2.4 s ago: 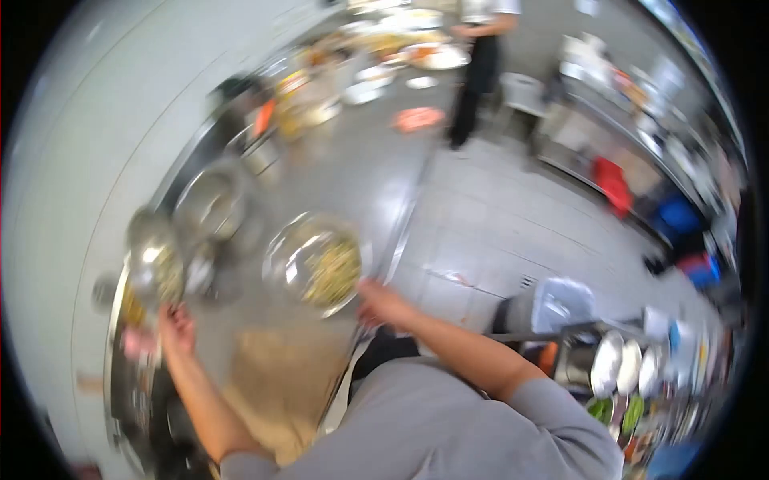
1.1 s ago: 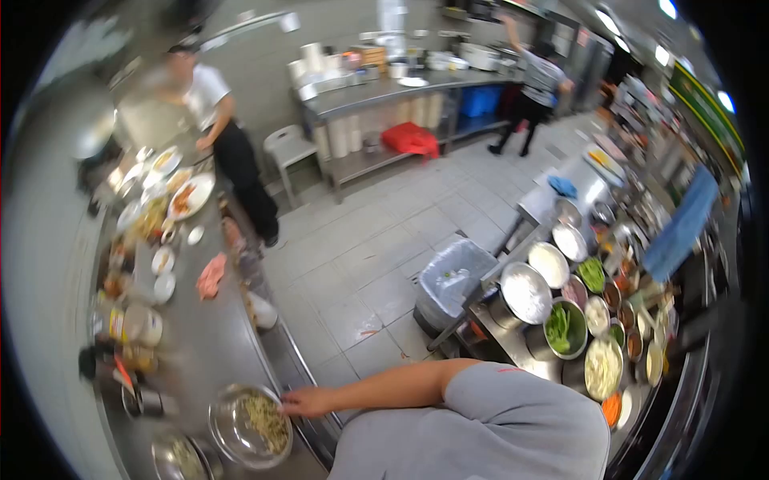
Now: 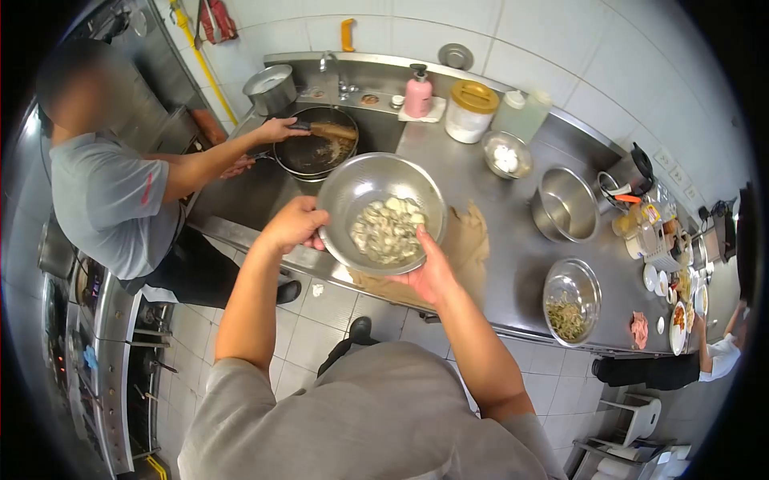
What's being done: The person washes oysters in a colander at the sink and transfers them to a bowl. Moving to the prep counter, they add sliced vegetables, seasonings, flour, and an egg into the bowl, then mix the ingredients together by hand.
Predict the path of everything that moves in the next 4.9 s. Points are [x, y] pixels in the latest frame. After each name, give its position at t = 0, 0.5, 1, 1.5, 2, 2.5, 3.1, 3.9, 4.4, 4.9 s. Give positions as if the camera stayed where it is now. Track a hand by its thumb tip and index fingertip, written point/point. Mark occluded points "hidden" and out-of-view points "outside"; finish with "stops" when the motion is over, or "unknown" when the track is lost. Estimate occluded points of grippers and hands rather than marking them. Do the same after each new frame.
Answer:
steel colander: [381, 212] [337, 187] [341, 186] [338, 186] [308, 171] [302, 165] [355, 175] [323, 160] [303, 171] [314, 177]
shucked oysters: [387, 230] [352, 205] [334, 208] [339, 206] hidden hidden [354, 197] hidden hidden hidden
left hand: [326, 213]/[331, 215] [340, 208]/[350, 190] [329, 207]/[342, 199] [351, 194]/[341, 179] [347, 186]/[343, 173] [354, 174]/[352, 160] [352, 199]/[359, 182] [353, 178]/[356, 173] [326, 172]/[339, 163] [360, 193]/[364, 184]
right hand: [422, 226]/[402, 229] [367, 193]/[350, 194] [374, 195]/[362, 200] [364, 191]/[374, 186] [314, 185]/[336, 150] [306, 183]/[305, 136] [384, 180]/[374, 186] [331, 176]/[360, 154] [302, 192]/[320, 149] [317, 207]/[334, 163]

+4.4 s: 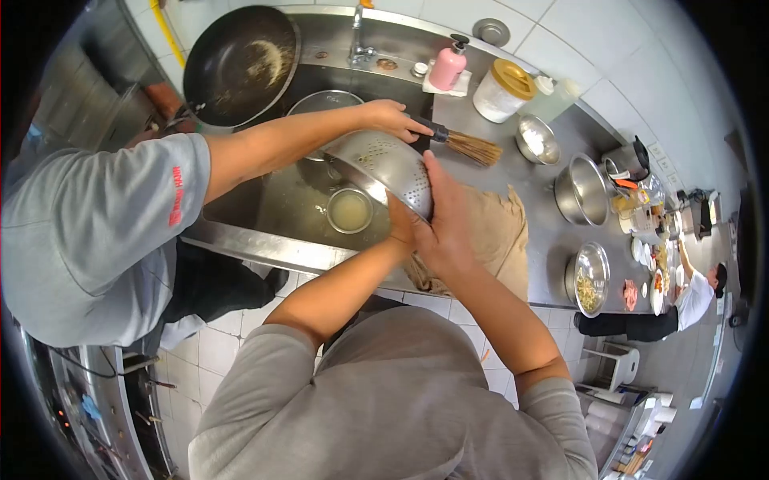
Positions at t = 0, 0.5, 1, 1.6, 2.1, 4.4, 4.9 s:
steel colander: [380, 170] [394, 179] [481, 187] [642, 274] [615, 214] [294, 129] [532, 94]
steel mixing bowl with vegetables: [590, 280] [590, 280] [590, 280] [590, 280] [619, 302] [585, 283] [581, 284]
left hand: [400, 170]/[411, 156] [431, 191]/[428, 178] [478, 220]/[478, 202] [596, 303]/[602, 288] [599, 226]/[596, 228] [288, 129]/[288, 120] [506, 85]/[498, 86]
right hand: [403, 208]/[434, 153] [421, 225]/[454, 173] [513, 228]/[533, 206] [634, 300]/[653, 286] [622, 290]/[638, 290] [585, 305]/[575, 305] [587, 315]/[580, 310]

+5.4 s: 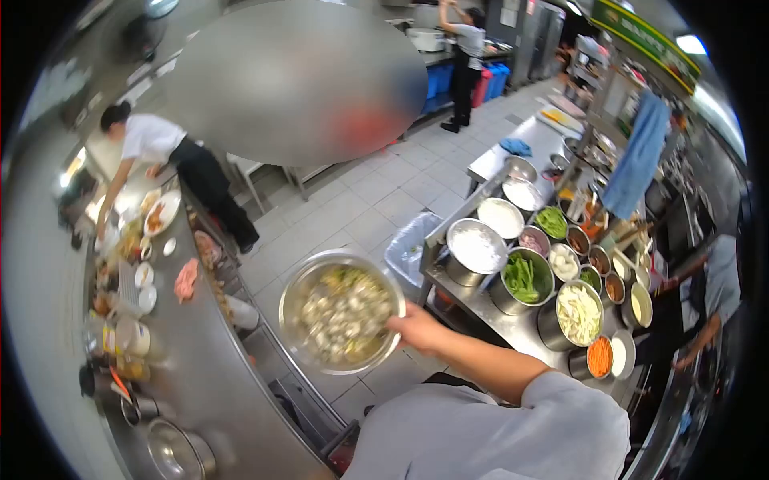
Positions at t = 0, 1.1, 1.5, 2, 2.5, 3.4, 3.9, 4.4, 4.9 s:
steel mixing bowl with vegetables: [341, 312] [638, 365] [599, 451] [589, 445] [599, 413] [602, 421] [603, 425] [603, 430] [601, 432]
shucked oysters: [344, 319] [636, 358] [598, 443] [589, 438] [604, 414] [600, 437] [605, 420] [606, 426] [604, 430]
pinch of sliced red onion: hidden hidden hidden [546, 221] [650, 380] [632, 426] [603, 425] [603, 428] [605, 432]
pinch of shredded carrot: hidden hidden hidden hidden hidden hidden hidden [608, 359] [647, 348]
left hand: [177, 474]/[174, 478] [540, 213]/[542, 203] [536, 249]/[535, 246] [548, 221]/[550, 218] [652, 376]/[654, 376] [634, 418]/[641, 421] [624, 273]/[625, 271] [604, 354]/[606, 354] [644, 346]/[644, 344]
right hand: [386, 322]/[380, 304] [628, 379]/[627, 376] [579, 459]/[581, 461] [570, 458]/[573, 456] [590, 441]/[596, 435] [593, 444]/[595, 439] [590, 444]/[593, 442] [591, 448]/[595, 445] [589, 450]/[591, 447]

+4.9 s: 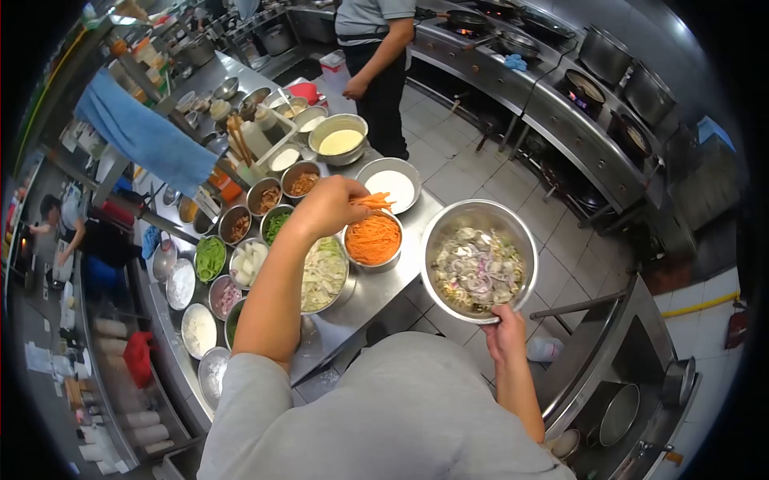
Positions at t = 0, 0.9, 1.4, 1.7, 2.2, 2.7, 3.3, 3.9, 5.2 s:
steel mixing bowl with vegetables: [479, 260] [450, 248] [438, 239] [413, 237] [440, 241] [429, 243] [435, 249] [408, 243] [523, 206]
pinch of shredded carrot: [375, 200] [443, 255] [430, 247] [404, 240] [434, 242] [424, 246] [426, 253] [404, 242] [525, 205]
pinch of chopped greens: hidden hidden hidden hidden hidden hidden [257, 209] [361, 200] [527, 234]
left hand: [367, 211]/[366, 203] [374, 216]/[376, 212] [365, 225]/[369, 218] [328, 238]/[332, 223] [206, 256]/[204, 253] [272, 229]/[273, 222] [253, 208]/[251, 203] [355, 209]/[355, 196] [540, 199]/[541, 189]
right hand: [496, 302]/[494, 288] [472, 288]/[466, 272] [461, 279]/[459, 262] [440, 277]/[436, 262] [460, 284]/[460, 267] [450, 286]/[451, 269] [455, 292]/[461, 274] [434, 280]/[434, 266] [549, 234]/[542, 222]

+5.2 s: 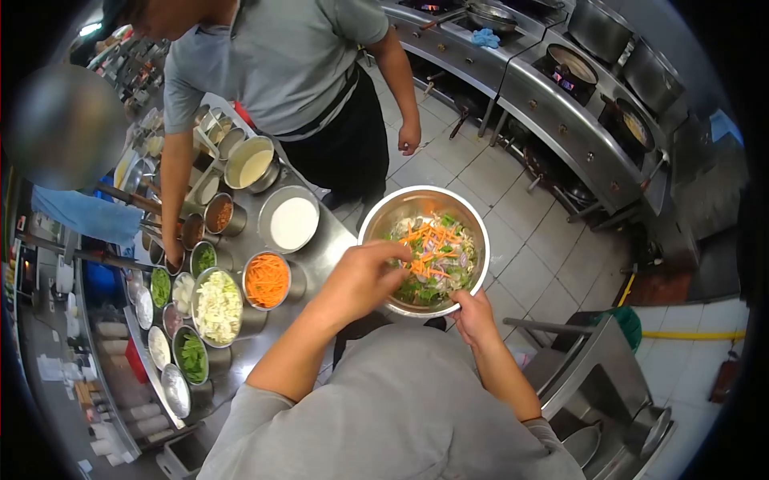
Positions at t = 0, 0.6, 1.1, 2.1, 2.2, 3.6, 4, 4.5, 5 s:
steel mixing bowl with vegetables: [423, 251] [441, 159] [459, 125] [480, 119] [479, 118] [326, 80] [294, 76] [271, 77] [266, 78]
pinch of shredded carrot: [427, 248] [448, 156] hidden hidden hidden hidden hidden hidden hidden
pinch of chopped greens: [423, 287] [468, 178] hidden hidden hidden hidden hidden hidden hidden
metal seasoning spoon: hidden hidden hidden hidden hidden [212, 107] [203, 111] [211, 119] [202, 128]
left hand: [400, 272]/[404, 257] [446, 165]/[438, 124] [463, 110]/[466, 91] [490, 113]/[474, 95] [496, 104]/[476, 89] [215, 108]/[205, 112] [210, 111]/[205, 114] [208, 117]/[207, 120] [194, 133]/[194, 134]
right hand: [452, 290]/[452, 268] [472, 185]/[467, 173] [487, 146]/[485, 134] [509, 134]/[497, 124] [508, 133]/[496, 123] [350, 77]/[348, 77] [315, 69]/[311, 71] [290, 65]/[285, 68] [285, 66]/[280, 70]

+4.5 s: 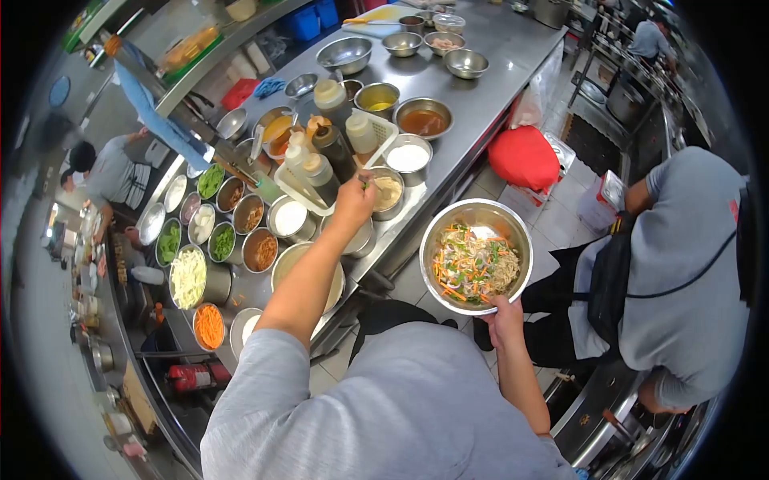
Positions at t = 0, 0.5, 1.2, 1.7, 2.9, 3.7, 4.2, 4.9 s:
steel mixing bowl with vegetables: [476, 257] [476, 246] [462, 234] [447, 229] [452, 232] [457, 235] [451, 235] [448, 232]
metal seasoning spoon: [371, 184] [342, 184] [324, 192] [330, 211] [337, 223] [332, 224] [338, 200] [349, 177]
left hand: [371, 177]/[369, 175] [327, 175]/[329, 174] [317, 184]/[321, 185] [326, 199]/[326, 198] [330, 214]/[330, 213] [321, 212]/[323, 215] [316, 193]/[320, 192] [340, 169]/[344, 169]
right hand: [492, 296]/[498, 275] [490, 286]/[496, 266] [479, 275]/[486, 255] [466, 266]/[469, 250] [473, 268]/[477, 250] [476, 272]/[483, 253] [471, 270]/[476, 254] [468, 268]/[475, 251]

